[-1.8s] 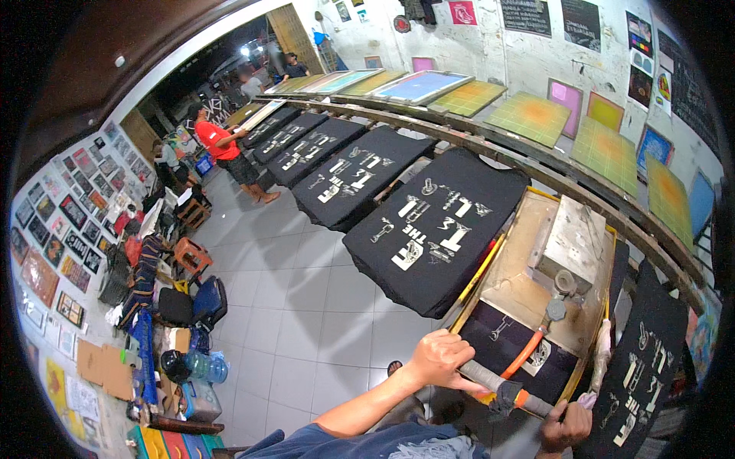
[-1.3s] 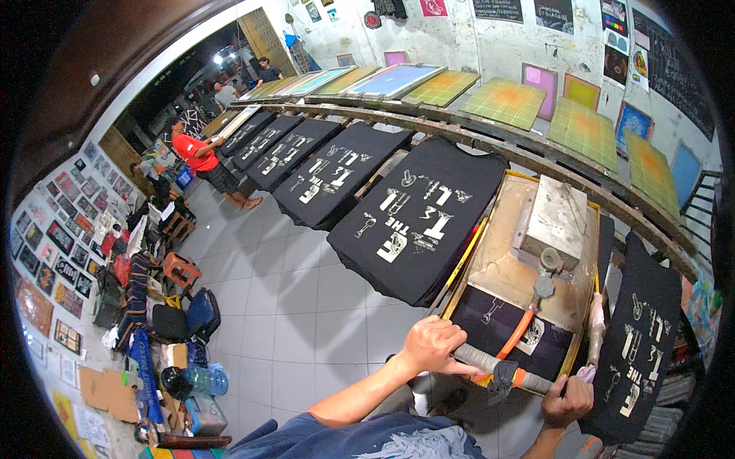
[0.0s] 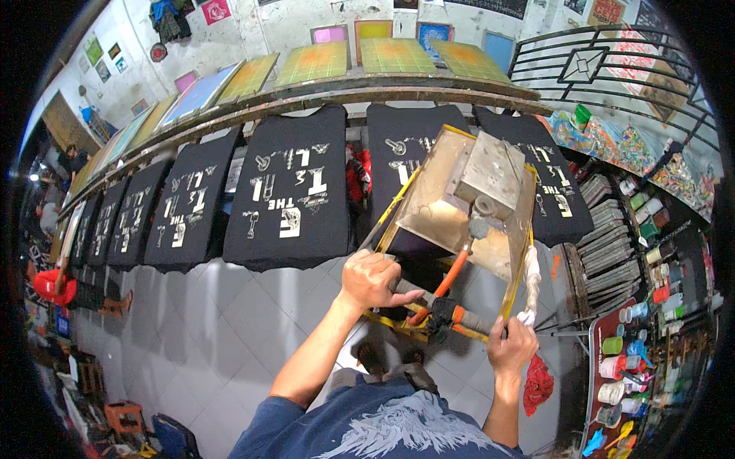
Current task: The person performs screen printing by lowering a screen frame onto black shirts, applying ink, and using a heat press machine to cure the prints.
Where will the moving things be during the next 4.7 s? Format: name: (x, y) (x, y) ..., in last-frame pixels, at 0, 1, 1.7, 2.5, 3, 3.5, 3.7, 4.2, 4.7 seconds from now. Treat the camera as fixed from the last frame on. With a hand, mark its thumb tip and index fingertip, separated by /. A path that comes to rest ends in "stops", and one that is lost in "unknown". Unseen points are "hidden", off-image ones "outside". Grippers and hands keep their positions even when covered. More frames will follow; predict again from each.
yellow-framed heat curing machine: (469, 220) (483, 235) stops
left hand: (420, 290)/(387, 282) (400, 279)/(389, 285) (396, 271)/(386, 284) (397, 270)/(390, 281) (397, 271)/(390, 277) (398, 272)/(390, 284) (400, 273)/(392, 283) (406, 272)/(396, 285) (407, 272)/(396, 285)
right hand: (500, 318)/(504, 329) (473, 344)/(495, 332) (478, 339)/(493, 324) (478, 335)/(495, 325) (476, 336)/(498, 331) (473, 338)/(499, 337) (472, 337)/(500, 336) (473, 335)/(503, 336) (484, 325)/(504, 334)

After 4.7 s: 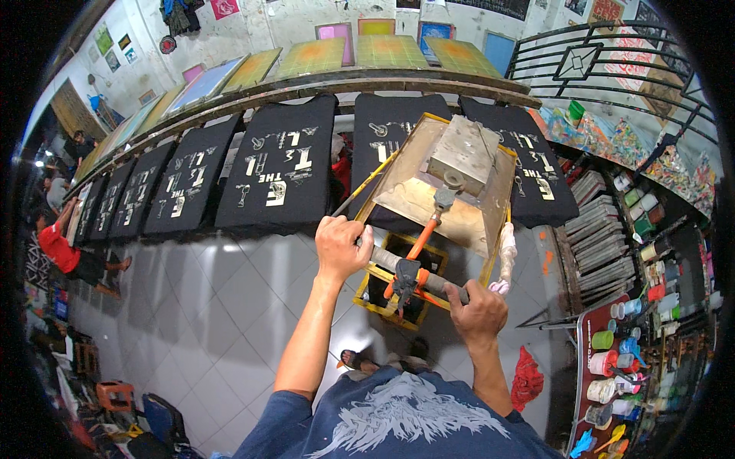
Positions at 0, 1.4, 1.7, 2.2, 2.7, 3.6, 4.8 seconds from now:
yellow-framed heat curing machine: (442, 197) (402, 190) (383, 190) (383, 190) (401, 188) (396, 185) (383, 188)
left hand: (368, 228)/(358, 240) (363, 265)/(348, 281) (351, 263)/(339, 279) (343, 256)/(335, 270) (322, 260)/(322, 274) (343, 260)/(332, 279) (372, 289)/(340, 286)
right hand: (444, 285)/(468, 299) (462, 265)/(477, 276) (450, 257)/(468, 264) (444, 255)/(462, 260) (436, 257)/(454, 264) (443, 257)/(461, 263) (457, 252)/(472, 264)

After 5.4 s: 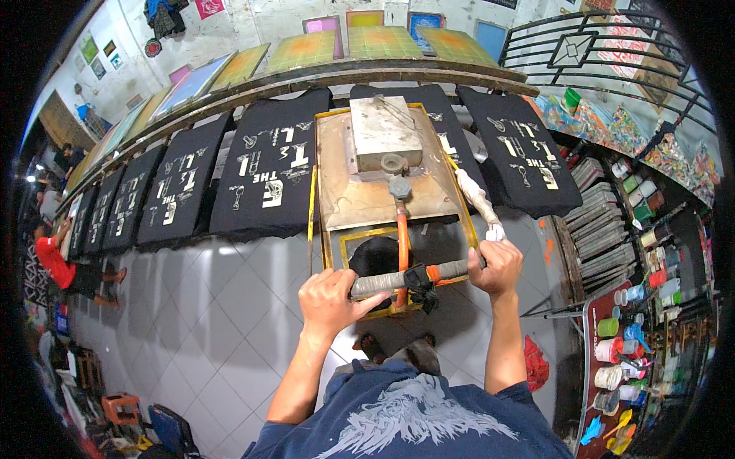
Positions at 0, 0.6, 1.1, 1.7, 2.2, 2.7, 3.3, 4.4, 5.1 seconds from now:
yellow-framed heat curing machine: (390, 184) (393, 183) (396, 181) (397, 181) (398, 182) (395, 182) (408, 176) (439, 171) (437, 170)
left hand: (386, 292)/(348, 292) (384, 292)/(350, 291) (392, 292)/(357, 294) (393, 294)/(358, 292) (393, 295)/(358, 292) (394, 294)/(358, 293) (425, 282)/(393, 278) (453, 255)/(419, 245) (441, 258)/(406, 246)
right hand: (470, 249)/(484, 259) (470, 250)/(483, 260) (474, 247)/(488, 258) (476, 248)/(488, 257) (475, 248)/(489, 257) (476, 248)/(489, 258) (499, 232)/(509, 238) (526, 230)/(531, 239) (522, 237)/(527, 248)

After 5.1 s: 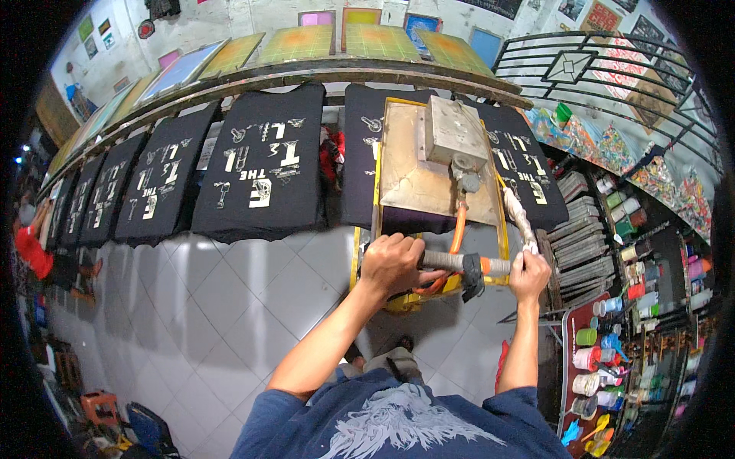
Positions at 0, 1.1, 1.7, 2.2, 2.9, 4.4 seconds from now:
yellow-framed heat curing machine: (443, 181) (460, 166) (467, 167) (458, 198) (465, 199) (446, 178)
left hand: (446, 271)/(411, 258) (491, 252)/(467, 245) (473, 250)/(448, 240) (477, 304)/(445, 309) (446, 313)/(420, 313) (430, 289)/(388, 284)
right hand: (520, 252)/(524, 262) (543, 220)/(547, 228) (532, 226)/(538, 235) (528, 266)/(536, 270) (518, 267)/(529, 274) (499, 253)/(514, 262)

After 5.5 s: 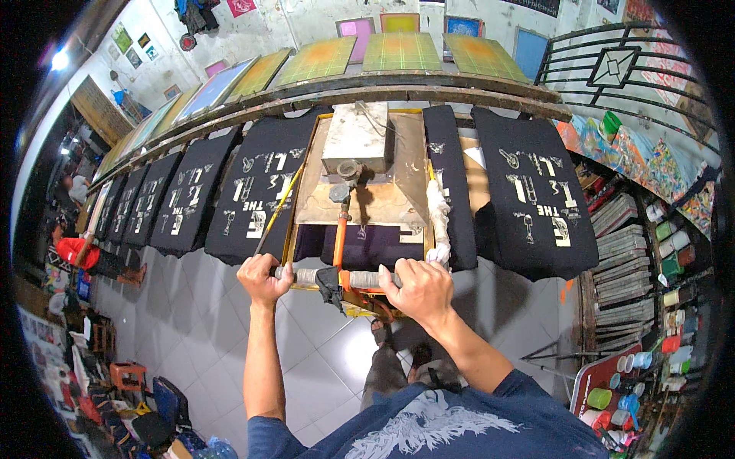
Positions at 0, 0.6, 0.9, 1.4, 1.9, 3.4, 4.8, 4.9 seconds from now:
yellow-framed heat curing machine: (356, 193) (350, 183) (346, 182) (326, 202) (272, 226) (264, 194) (269, 190) (268, 189)
left hand: (288, 263)/(272, 271) (295, 264)/(282, 273) (295, 262)/(282, 271) (287, 272)/(272, 285) (255, 314)/(249, 327) (194, 241)/(191, 254) (185, 250)/(187, 262) (184, 251)/(187, 262)
right hand: (383, 268)/(403, 279) (403, 264)/(416, 278) (405, 262)/(415, 275) (394, 269)/(406, 282) (351, 284)/(363, 290) (398, 252)/(426, 237) (402, 181)/(424, 163) (398, 175)/(417, 158)

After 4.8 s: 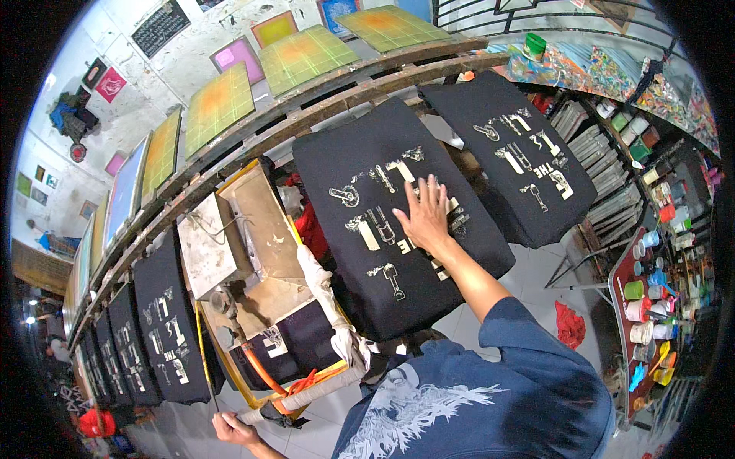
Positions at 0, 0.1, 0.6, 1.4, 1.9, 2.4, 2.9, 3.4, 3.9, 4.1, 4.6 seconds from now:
yellow-framed heat curing machine: (255, 293) (252, 292) (254, 295) (233, 318) (224, 331) (216, 341) (221, 339) (229, 329) (225, 330) stops
left hand: (222, 413)/(232, 420) (222, 414)/(232, 420) (227, 414)/(237, 421) (243, 403)/(247, 416) (241, 399)/(243, 410) (226, 395)/(228, 404) (222, 400)/(224, 411) (215, 401)/(220, 412) (219, 399)/(222, 412) (227, 397)/(226, 408) (237, 401)/(235, 406)
right hand: (397, 209)/(410, 180) (387, 205)/(397, 175) (386, 199)/(400, 171) (306, 399)/(335, 368) (318, 403)/(346, 381) (309, 407)/(331, 394) (292, 420)/(319, 392) (284, 425)/(313, 399) (290, 420)/(313, 394) (300, 417)/(319, 387) (310, 403)/(324, 390)

